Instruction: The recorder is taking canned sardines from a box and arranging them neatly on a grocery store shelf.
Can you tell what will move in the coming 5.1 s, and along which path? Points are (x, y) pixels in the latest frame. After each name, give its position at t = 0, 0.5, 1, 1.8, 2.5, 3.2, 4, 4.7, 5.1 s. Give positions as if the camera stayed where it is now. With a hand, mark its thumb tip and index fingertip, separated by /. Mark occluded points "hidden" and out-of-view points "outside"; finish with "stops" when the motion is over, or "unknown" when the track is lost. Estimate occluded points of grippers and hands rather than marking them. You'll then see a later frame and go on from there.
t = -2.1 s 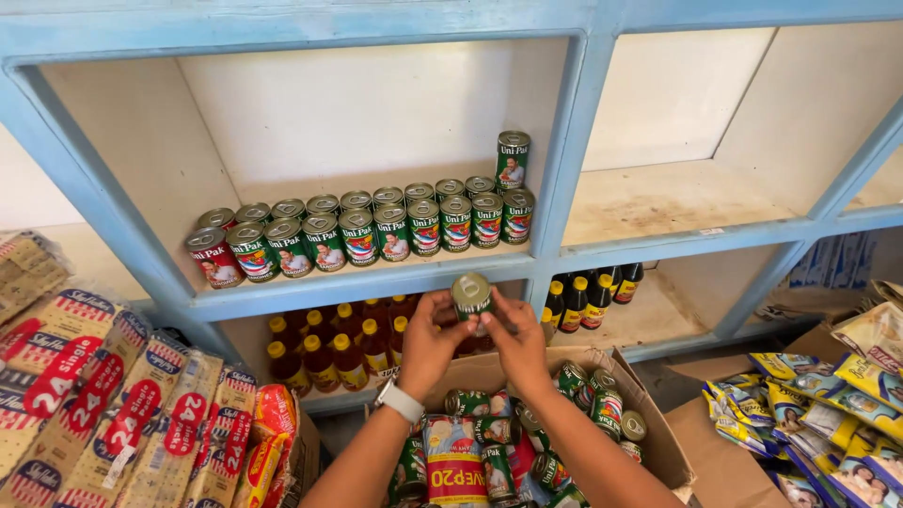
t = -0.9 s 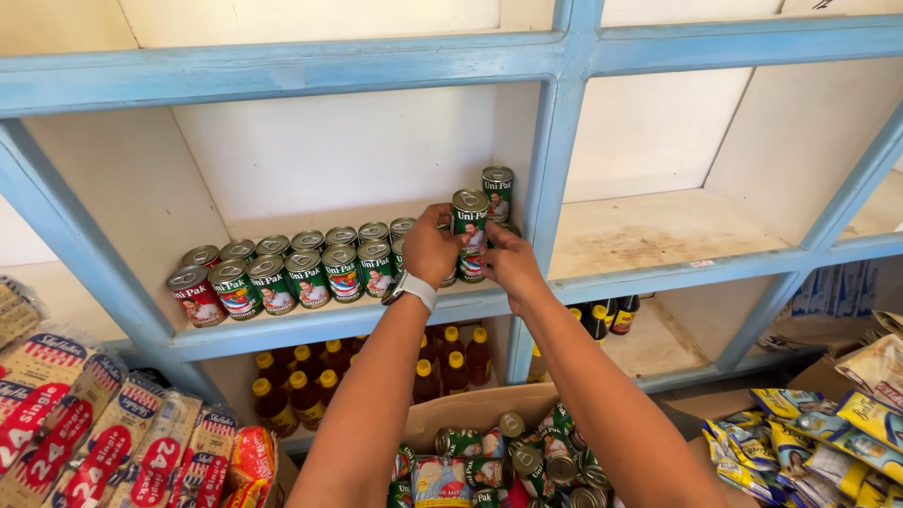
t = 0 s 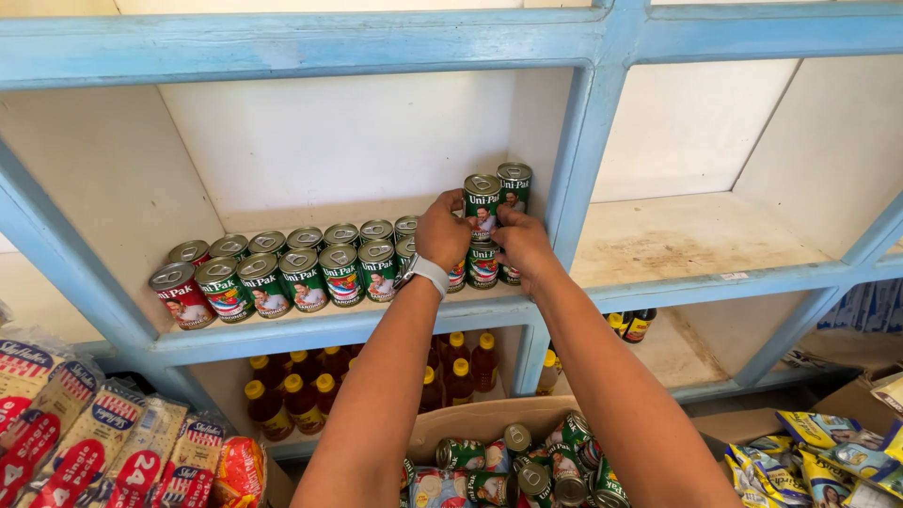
green Uni-Pak sardine can: (488, 488) (488, 488) (488, 488) (488, 488) (488, 488) outside (481, 493) (480, 469) (470, 436)
left hand: (473, 220)/(462, 194) (492, 215)/(451, 172) (493, 210)/(463, 173) (484, 203)/(452, 164) (459, 411)/(460, 386) outside outside (478, 489)/(467, 455) (466, 466)/(451, 417)
right hand: (494, 234)/(496, 207) (498, 268)/(491, 232) (498, 278)/(488, 243) (499, 286)/(490, 244) (491, 304)/(481, 251) outside/(470, 500) (473, 502)/(485, 462) (493, 485)/(489, 457) (485, 456)/(478, 421)

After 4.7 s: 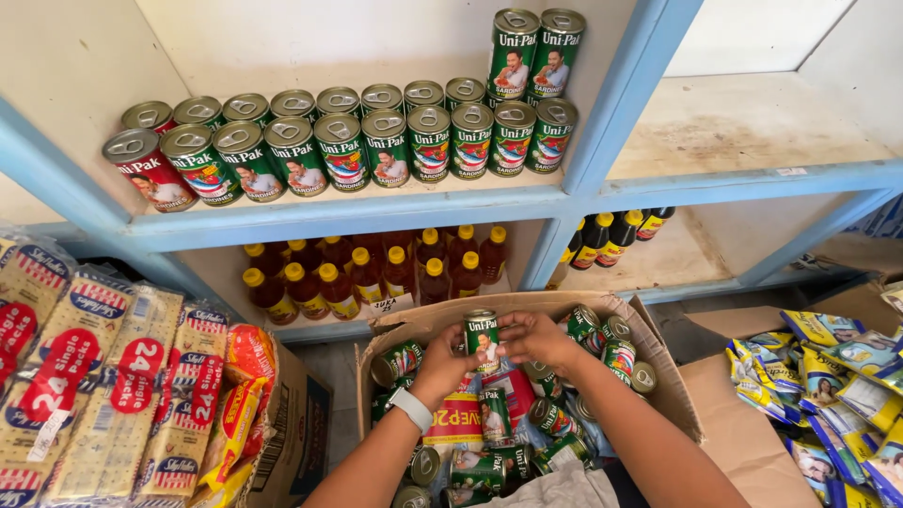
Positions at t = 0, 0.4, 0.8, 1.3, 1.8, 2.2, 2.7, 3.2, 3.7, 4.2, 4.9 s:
green Uni-Pak sardine can: (483, 340) (477, 310) (476, 285) (487, 192) (478, 111) (467, 71) (458, 50) (457, 56) (455, 57) (452, 46) (453, 45)
left hand: (485, 355)/(473, 327) (479, 334)/(463, 290) (480, 314)/(462, 261) (488, 221)/(471, 164) (478, 141)/(469, 86) (476, 92)/(444, 25) (466, 68)/(436, 6) (462, 70)/(428, 12) (471, 67)/(423, 11) (467, 50)/(430, 0) (462, 52)/(425, 0)
right hand: (499, 352)/(495, 329) (497, 325)/(489, 295) (497, 305)/(490, 266) (503, 220)/(502, 175) (487, 144)/(501, 91) (479, 99)/(488, 47) (479, 120)/(475, 83) (474, 138)/(470, 106) (483, 139)/(473, 109) (485, 134)/(472, 103) (490, 136)/(476, 102)

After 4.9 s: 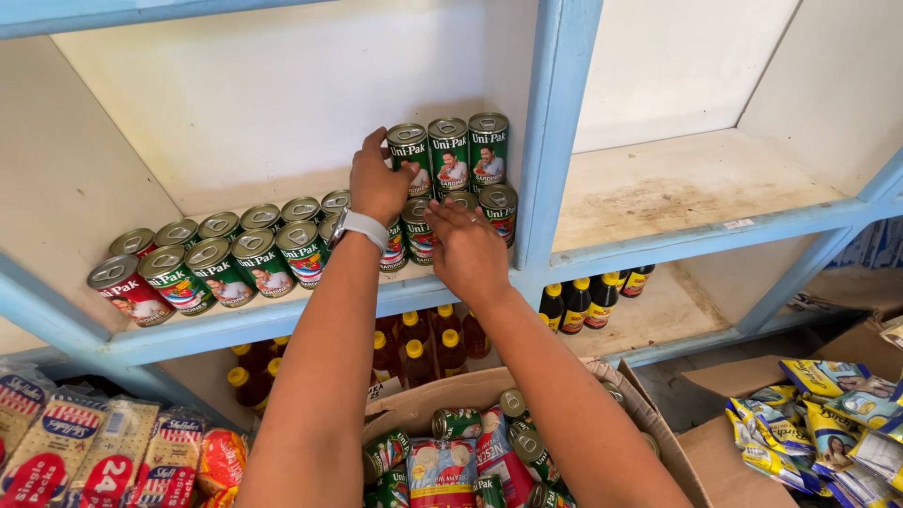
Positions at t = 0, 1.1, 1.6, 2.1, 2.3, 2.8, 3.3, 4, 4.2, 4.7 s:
green Uni-Pak sardine can: (409, 159) hidden hidden (425, 171) stops
green Uni-Pak sardine can: (488, 494) (488, 494) (488, 494) (488, 494) outside outside (477, 454) (458, 427) (453, 425) (451, 425)
left hand: (416, 166)/(379, 127) (437, 506)/(453, 483) outside outside outside outside (481, 480)/(468, 443) (453, 451)/(449, 417) (451, 457)/(443, 414) (457, 461)/(438, 413)
right hand: (443, 240)/(426, 212) (484, 488)/(461, 466) outside/(473, 485) outside/(472, 483) outside/(477, 490) outside/(493, 505) (487, 463)/(484, 419) (472, 444)/(469, 412) (472, 447)/(466, 407) (474, 447)/(467, 402)

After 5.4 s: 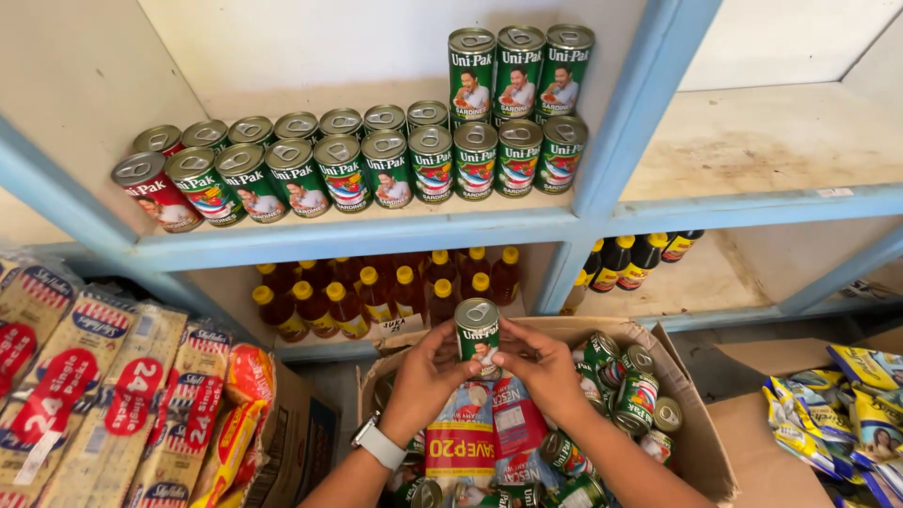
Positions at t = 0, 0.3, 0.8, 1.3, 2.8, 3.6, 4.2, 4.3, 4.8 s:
green Uni-Pak sardine can: (478, 337) (466, 306) (443, 211) (406, 82) (401, 50) (394, 67) (417, 152) stops
left hand: (479, 364)/(468, 318) (468, 341)/(452, 288) (447, 251)/(434, 190) (422, 133)/(404, 73) (429, 93)/(394, 40) (421, 143)/(396, 79) (492, 412)/(504, 365) (492, 434)/(507, 392) (501, 461)/(512, 417)
right hand: (497, 360)/(496, 320) (492, 333)/(494, 292) (473, 244)/(480, 196) (446, 130)/(446, 73) (433, 122)/(440, 78) (433, 147)/(438, 105) (524, 398)/(510, 379) (542, 412)/(530, 394) (544, 429)/(533, 398)

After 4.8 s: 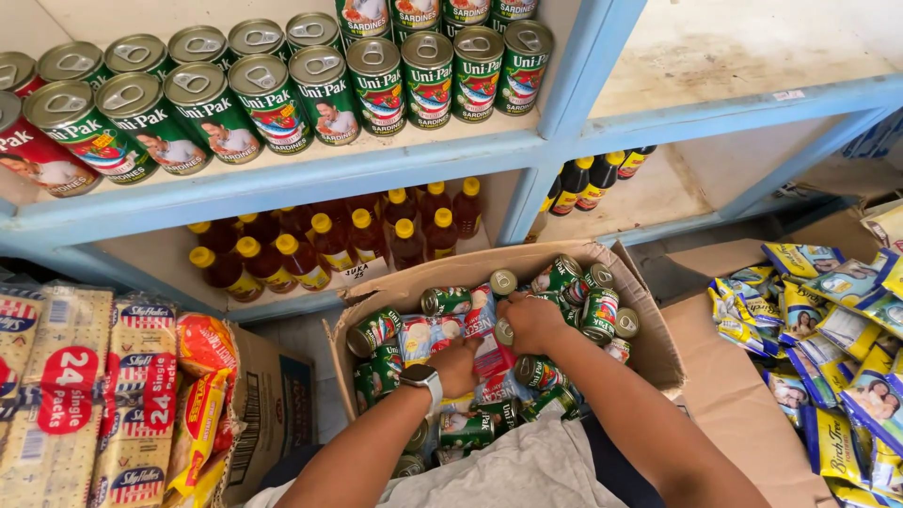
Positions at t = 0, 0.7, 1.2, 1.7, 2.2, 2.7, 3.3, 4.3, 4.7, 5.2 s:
green Uni-Pak sardine can: (505, 332) (473, 331) (481, 312) (483, 301) (481, 268) (439, 146) (310, 16) outside outside outside
left hand: (477, 381)/(483, 339) (486, 354)/(482, 332) (481, 323)/(474, 313) (477, 310)/(468, 290) (483, 279)/(466, 249) (438, 181)/(416, 115) (318, 51)/outside outside outside outside
right hand: (516, 346)/(504, 318) (494, 339)/(492, 328) (499, 316)/(493, 302) (495, 308)/(492, 285) (501, 277)/(496, 248) (461, 181)/(471, 126) (352, 65)/outside outside (307, 1)/outside outside

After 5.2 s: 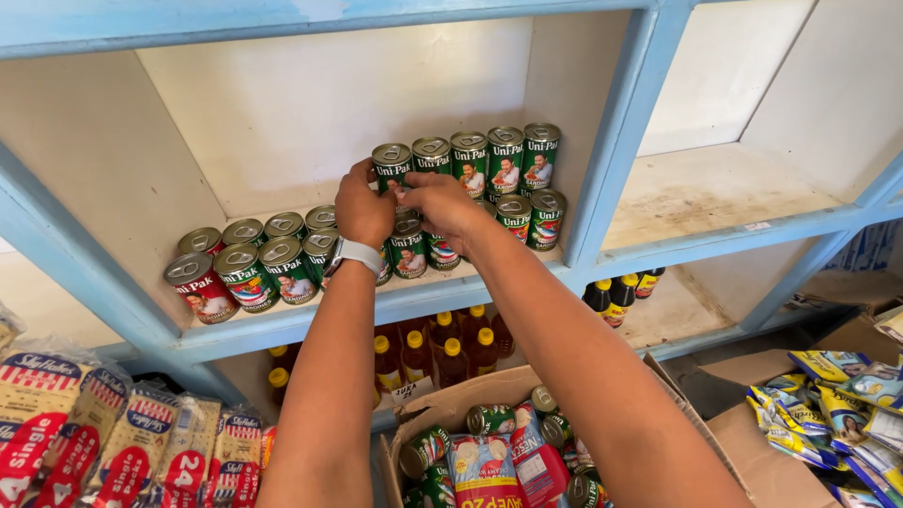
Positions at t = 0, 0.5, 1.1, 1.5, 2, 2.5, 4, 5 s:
green Uni-Pak sardine can: (392, 171) (398, 195) stops
green Uni-Pak sardine can: (586, 494) (586, 494) (586, 494) (618, 494) (602, 479) (609, 469) (469, 345) (362, 227)
left hand: (395, 184)/(370, 160) (481, 324)/(467, 280) (604, 480)/(592, 465) (612, 506)/(585, 478) (611, 504)/(580, 456) (602, 466)/(578, 445) (464, 351)/(446, 324) (362, 239)/(342, 210)
right hand: (400, 195)/(398, 177) (500, 329)/(477, 310) (646, 480)/(632, 469) outside/(629, 488) (627, 506)/(606, 470) (621, 479)/(610, 454) (490, 352)/(483, 316) (383, 254)/(383, 206)

